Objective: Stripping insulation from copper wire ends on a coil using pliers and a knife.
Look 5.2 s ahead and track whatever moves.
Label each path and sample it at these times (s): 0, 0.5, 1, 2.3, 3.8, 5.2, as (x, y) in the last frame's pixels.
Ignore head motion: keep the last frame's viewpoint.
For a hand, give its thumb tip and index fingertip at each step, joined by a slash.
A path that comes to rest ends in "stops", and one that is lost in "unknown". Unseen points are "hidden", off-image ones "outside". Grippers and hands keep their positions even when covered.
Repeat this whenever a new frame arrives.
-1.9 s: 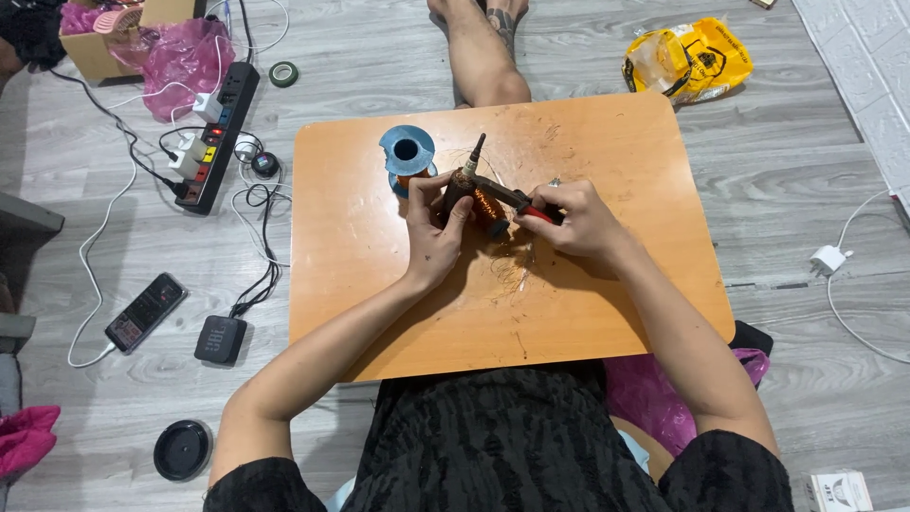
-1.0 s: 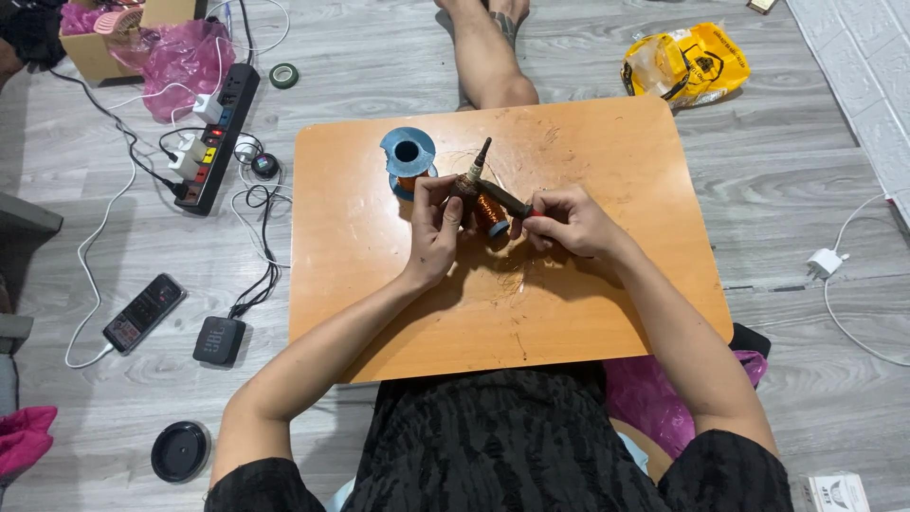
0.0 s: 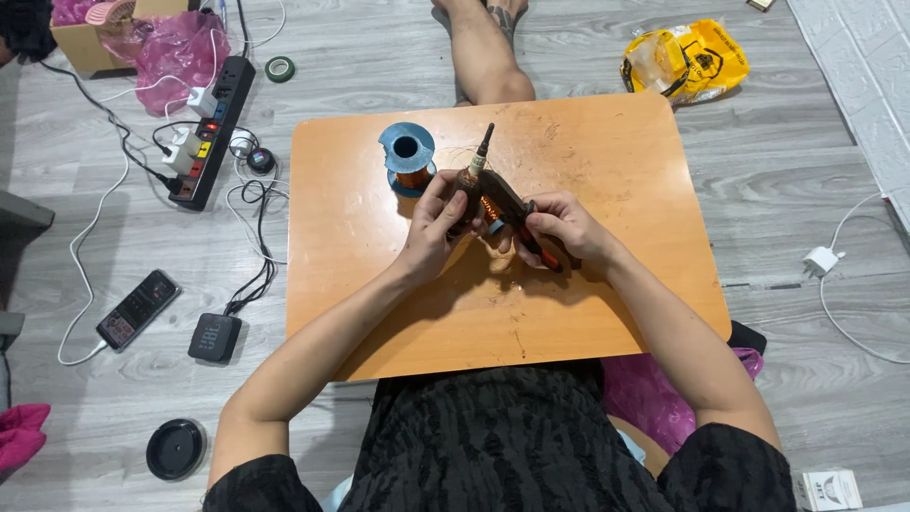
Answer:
copper-wound motor armature: (465, 189) (463, 186) (449, 180) (465, 408) (452, 186) (457, 185)
red-handled pliers: (522, 216) (519, 215) (514, 199) (576, 143) (565, 150) (528, 187)
left hand: (460, 192)/(470, 175) (452, 183)/(472, 172) (463, 187)/(443, 162) (447, 389)/(428, 345) (475, 192)/(446, 149) (465, 187)/(463, 165)
right hand: (529, 214)/(539, 239) (525, 209)/(534, 231) (517, 212)/(533, 228) (564, 162)/(574, 178) (551, 164)/(568, 176) (530, 204)/(542, 195)

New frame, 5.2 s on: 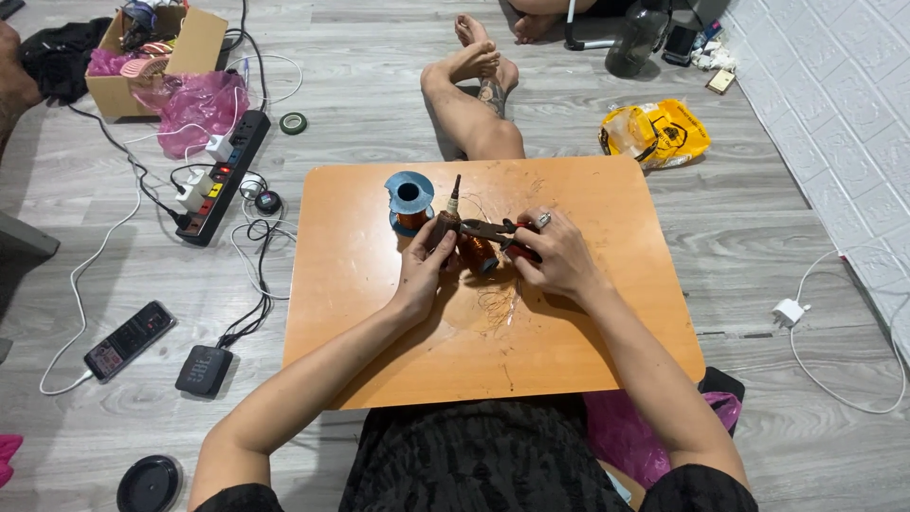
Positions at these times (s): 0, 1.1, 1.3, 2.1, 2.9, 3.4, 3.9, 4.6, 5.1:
red-handled pliers: (509, 236) (513, 236) (514, 238) (582, 191) (518, 232) (513, 240) (516, 245) (513, 246) (526, 234)
left hand: (451, 234)/(450, 214) (458, 241)/(453, 217) (457, 241)/(452, 218) (457, 242)/(452, 217) (453, 239)/(452, 217) (468, 245)/(452, 215) (474, 251)/(457, 221) (467, 244)/(457, 217) (458, 239)/(452, 221)
right hand: (511, 251)/(522, 244) (520, 247)/(527, 243) (516, 246)/(528, 243) (589, 182)/(575, 199) (516, 245)/(529, 240) (514, 253)/(527, 249) (509, 256)/(535, 249) (503, 260)/(531, 266) (511, 247)/(540, 253)

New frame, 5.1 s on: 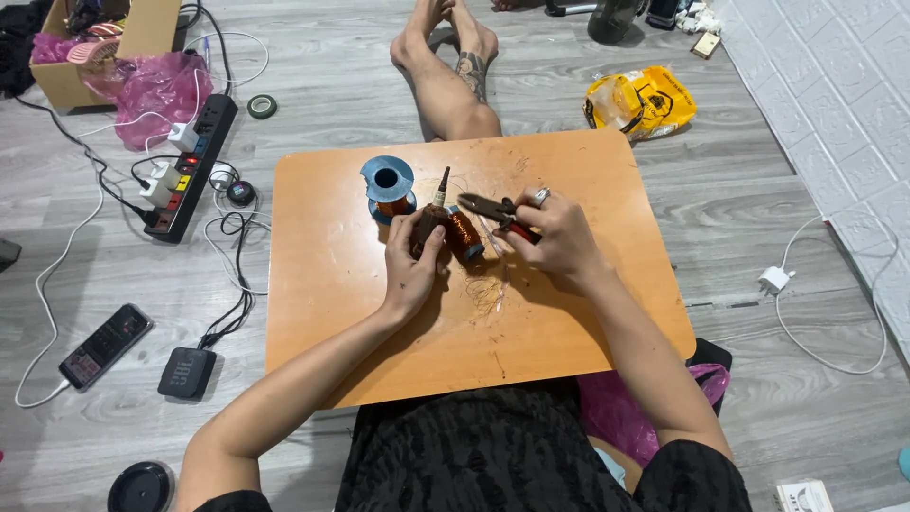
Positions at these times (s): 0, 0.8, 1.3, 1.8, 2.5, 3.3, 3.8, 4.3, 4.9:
red-handled pliers: (510, 218) (497, 223) (500, 226) (511, 219) (492, 220) (494, 233) (496, 219) (501, 224) (506, 223)
right hand: (496, 232)/(526, 237) (494, 236)/(512, 232) (494, 239)/(513, 231) (507, 222)/(529, 252) (487, 237)/(507, 226) (495, 242)/(506, 243) (494, 234)/(513, 227) (500, 235)/(516, 229) (506, 231)/(519, 241)

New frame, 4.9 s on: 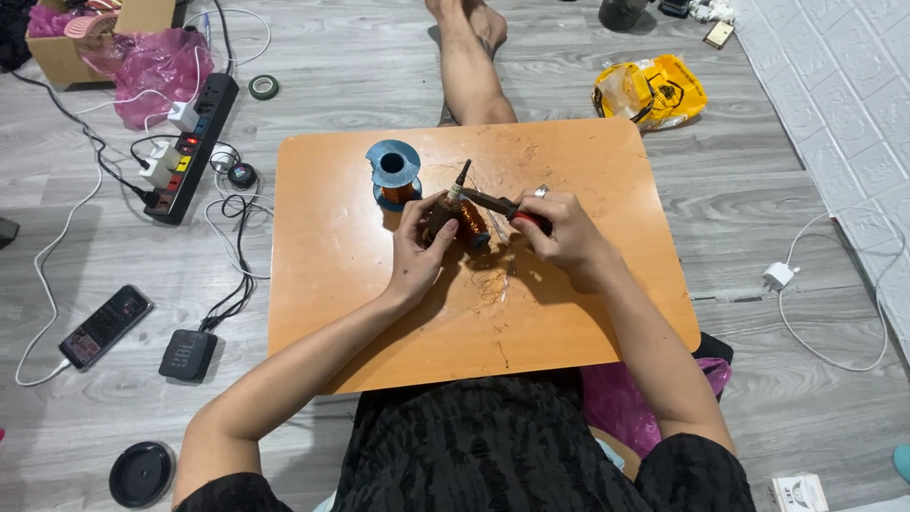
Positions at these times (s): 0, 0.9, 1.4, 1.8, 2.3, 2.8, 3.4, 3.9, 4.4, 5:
left hand: (460, 221)/(448, 191) (462, 221)/(437, 192) (458, 219)/(435, 191) (436, 209)/(430, 191) (453, 218)/(430, 175) (456, 220)/(431, 175) (455, 217)/(430, 176) (457, 220)/(437, 177) (439, 210)/(432, 174) (437, 209)/(432, 174)
right hand: (513, 221)/(525, 231) (507, 224)/(520, 218) (504, 228)/(518, 225) (503, 220)/(520, 217) (500, 230)/(512, 228) (493, 233)/(507, 231) (492, 229)/(502, 228) (498, 229)/(520, 233) (493, 225)/(513, 242) (488, 226)/(512, 226)

